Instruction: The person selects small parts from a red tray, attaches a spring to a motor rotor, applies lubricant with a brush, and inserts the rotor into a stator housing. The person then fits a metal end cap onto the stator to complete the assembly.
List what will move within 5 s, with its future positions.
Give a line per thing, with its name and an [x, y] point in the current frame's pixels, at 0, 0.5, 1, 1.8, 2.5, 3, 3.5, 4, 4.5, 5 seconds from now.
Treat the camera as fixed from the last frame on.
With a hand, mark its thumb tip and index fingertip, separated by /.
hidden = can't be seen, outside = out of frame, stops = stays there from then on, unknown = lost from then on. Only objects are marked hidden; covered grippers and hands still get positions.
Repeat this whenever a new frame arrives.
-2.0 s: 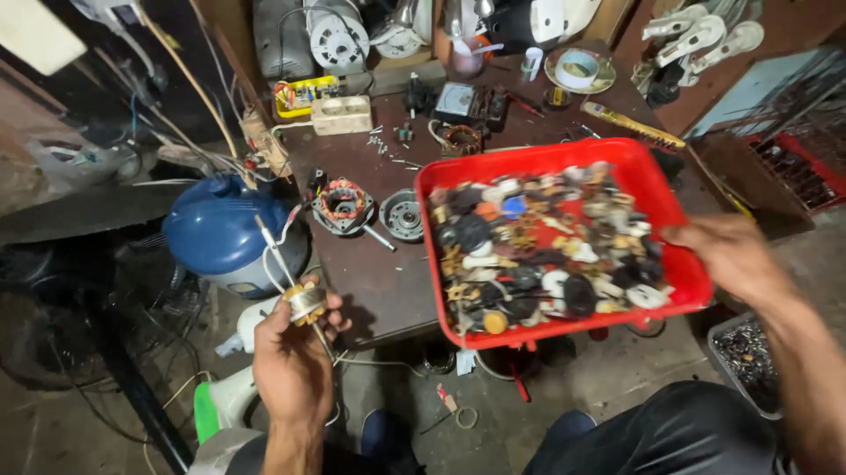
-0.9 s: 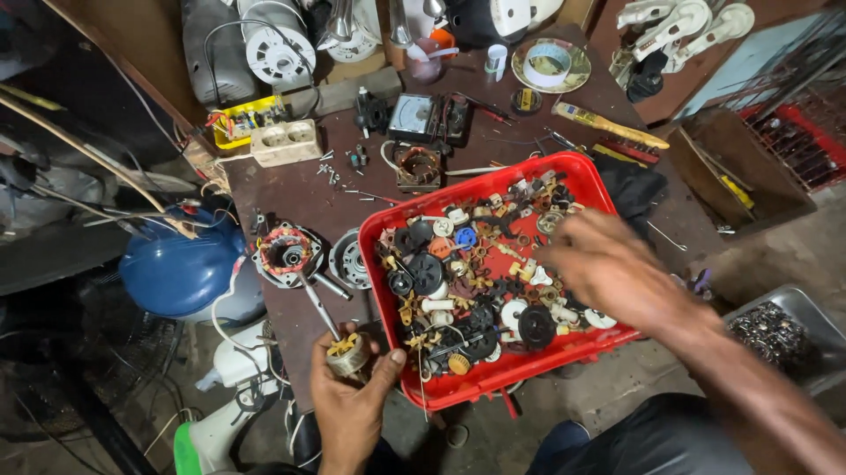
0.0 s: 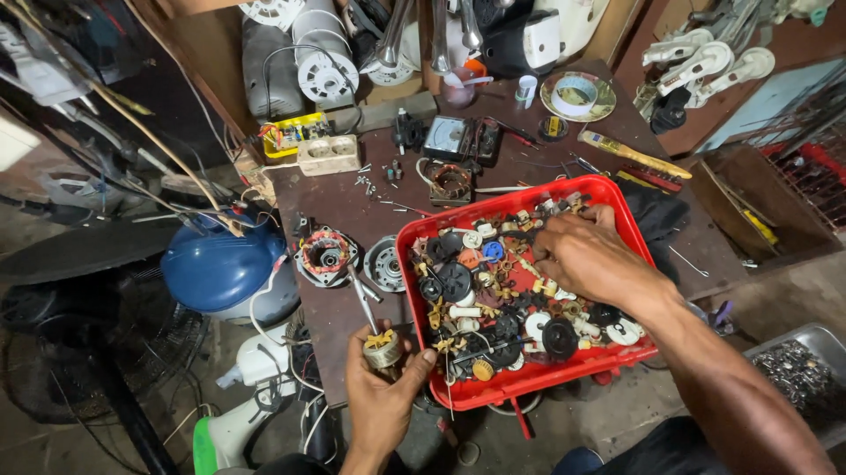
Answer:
metal motor rotor with shaft: [382, 348] [400, 354] [416, 347] [418, 339] [426, 337] [409, 342] [411, 341] [409, 344] [397, 340] [394, 341]
left hand: [431, 356]/[393, 328] [431, 351]/[411, 336] [427, 354]/[413, 325] [429, 359]/[418, 321] [439, 354]/[416, 301] [437, 349]/[410, 310] [436, 351]/[408, 308] [436, 352]/[408, 310] [426, 345]/[405, 312] [425, 346]/[404, 315]
right hand: [543, 267]/[549, 271] [485, 277]/[476, 244] [461, 293]/[446, 272] [468, 298]/[437, 244] [446, 334]/[413, 255] [558, 261]/[532, 264] [514, 271]/[498, 264] [511, 267]/[502, 277] [505, 281]/[480, 271] [499, 271]/[479, 263]

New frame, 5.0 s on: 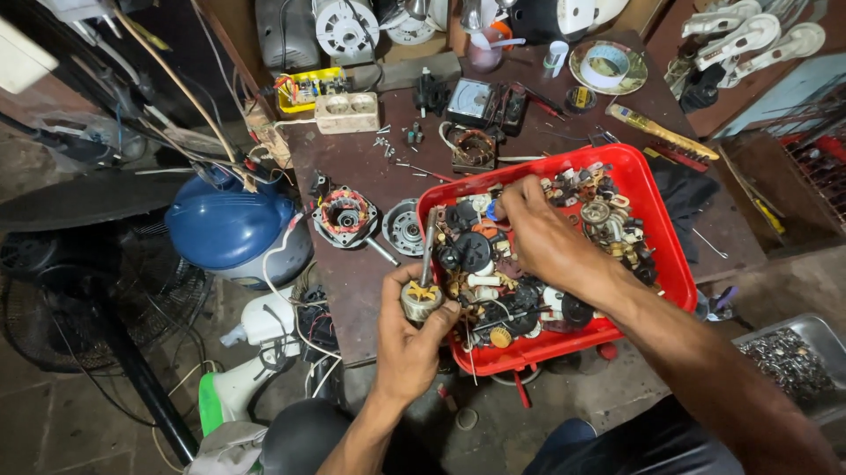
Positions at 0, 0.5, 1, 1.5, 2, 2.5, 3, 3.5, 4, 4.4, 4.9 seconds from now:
metal motor rotor with shaft: [420, 300] [406, 269] [430, 246] [411, 249] [414, 236] [428, 242] [430, 248] [430, 250] [431, 256] [427, 258] [433, 262]
left hand: [452, 306]/[431, 274] [453, 268]/[425, 247] [479, 242]/[447, 229] [459, 240]/[436, 231] [378, 228]/[430, 216] [411, 250]/[446, 215] [427, 262]/[435, 236] [424, 261]/[444, 235] [430, 271]/[435, 242] [422, 269]/[445, 241] [427, 277]/[439, 250]
right hand: [525, 238]/[506, 228] [512, 235]/[530, 191] [485, 232]/[500, 211] [477, 232]/[465, 227] [468, 282]/[467, 270] [468, 265]/[468, 248] [475, 265]/[477, 251] [477, 272]/[482, 245] [479, 278]/[479, 261] [474, 272]/[472, 263] [483, 280]/[476, 266]

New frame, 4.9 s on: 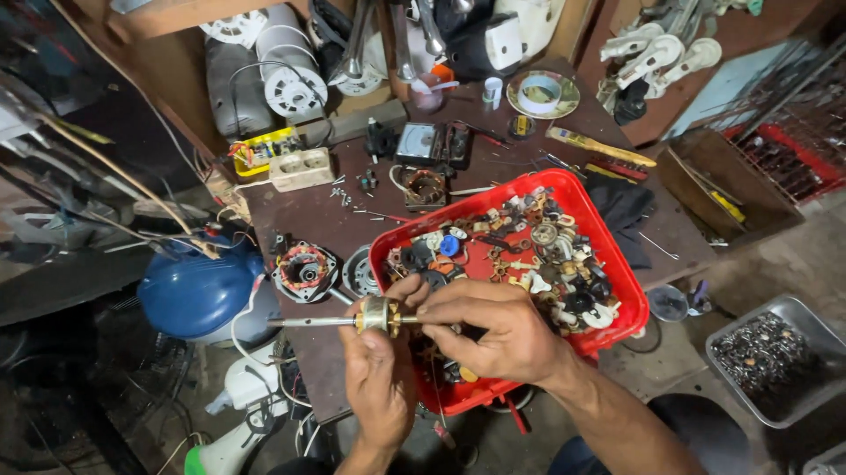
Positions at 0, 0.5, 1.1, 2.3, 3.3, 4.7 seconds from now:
metal motor rotor with shaft: [378, 317] [380, 314] [380, 316] [377, 317] [377, 323] [395, 332]
small metal coil spring: hidden hidden hidden hidden [420, 323] [430, 382]
left hand: [371, 334]/[385, 303] [376, 330]/[385, 301] [379, 340]/[379, 304] [372, 340]/[374, 302] [369, 345]/[397, 299] [415, 379]/[388, 304]
right hand: [427, 328]/[418, 316] [421, 325]/[422, 313] [424, 325]/[421, 312] [417, 332]/[418, 316] [426, 335]/[425, 319] [437, 372]/[430, 357]

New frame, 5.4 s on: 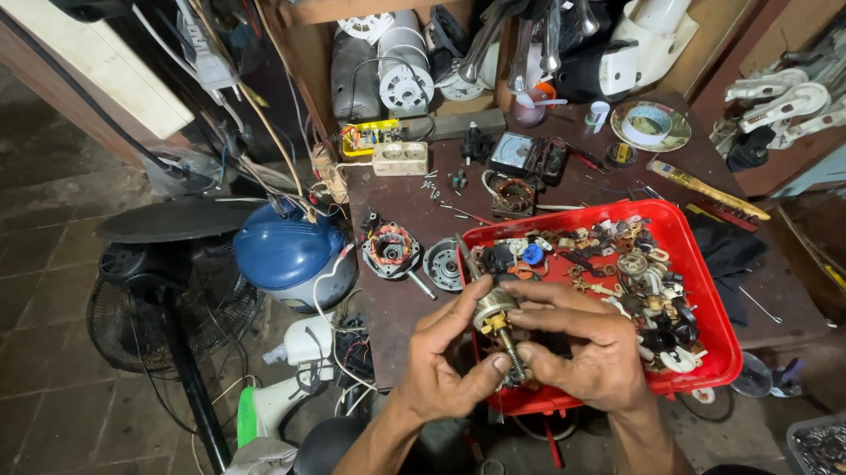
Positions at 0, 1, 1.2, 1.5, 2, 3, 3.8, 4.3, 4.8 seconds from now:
metal motor rotor with shaft: [494, 313] [479, 315] [481, 317] [485, 319] [482, 311] [483, 316] [487, 334] stops
small metal coil spring: [513, 359] [495, 361] [498, 359] [501, 360] [498, 348] [496, 346] [495, 361] stops
left hand: [502, 356]/[488, 277] [480, 351]/[478, 284] [484, 353]/[482, 283] [488, 354]/[488, 281] [482, 347]/[489, 278] [481, 335]/[487, 282] [481, 355]/[494, 308] stops
right hand: [520, 349]/[513, 317] [505, 355]/[495, 327] [509, 350]/[499, 326] [511, 349]/[502, 328] [509, 343]/[501, 317] [503, 334]/[507, 322] [505, 359]/[511, 345] [508, 349]/[511, 337] [508, 357]/[511, 344]

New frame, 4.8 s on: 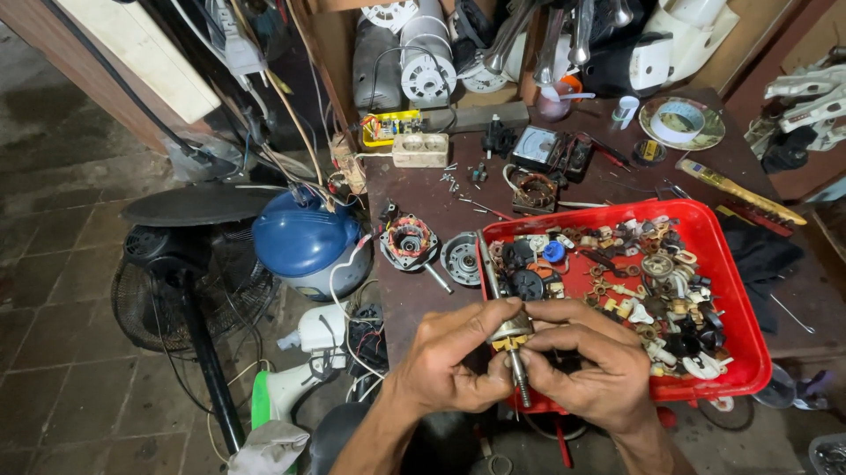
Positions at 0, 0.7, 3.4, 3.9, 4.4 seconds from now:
red plastic tray of small parts: [621, 303] [621, 303] hidden outside outside
metal motor rotor with shaft: [509, 327] [473, 263] [457, 258] [434, 253] [431, 260]
left hand: [507, 351]/[512, 301] [465, 283]/[459, 241] [450, 277]/[403, 228] [433, 271]/[392, 256] [438, 277]/[416, 243]
right hand: [526, 354]/[530, 342] [551, 357]/[557, 307] unknown

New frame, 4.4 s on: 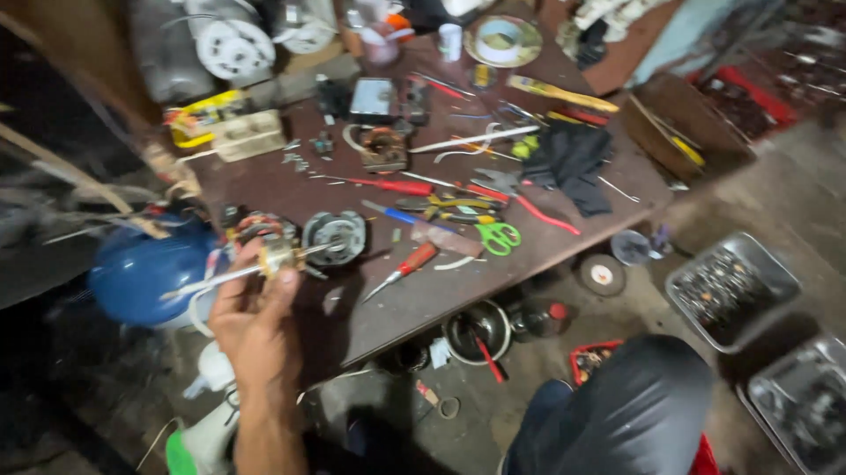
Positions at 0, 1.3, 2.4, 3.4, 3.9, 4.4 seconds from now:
metal motor rotor with shaft: [279, 257] [247, 276] [301, 320] [279, 318] hidden hidden
round dark lid with white label: [601, 274] [560, 295] [586, 307] [638, 249] stops
left hand: [290, 274]/[257, 245] [260, 288]/[224, 265] [288, 286]/[294, 289] [253, 282]/[267, 298] unknown
right hand: [747, 442]/[739, 458] [561, 321]/[560, 302] [592, 293]/[598, 292] [634, 280]/[638, 283] [663, 243]/[666, 239] [675, 241]/[672, 249]

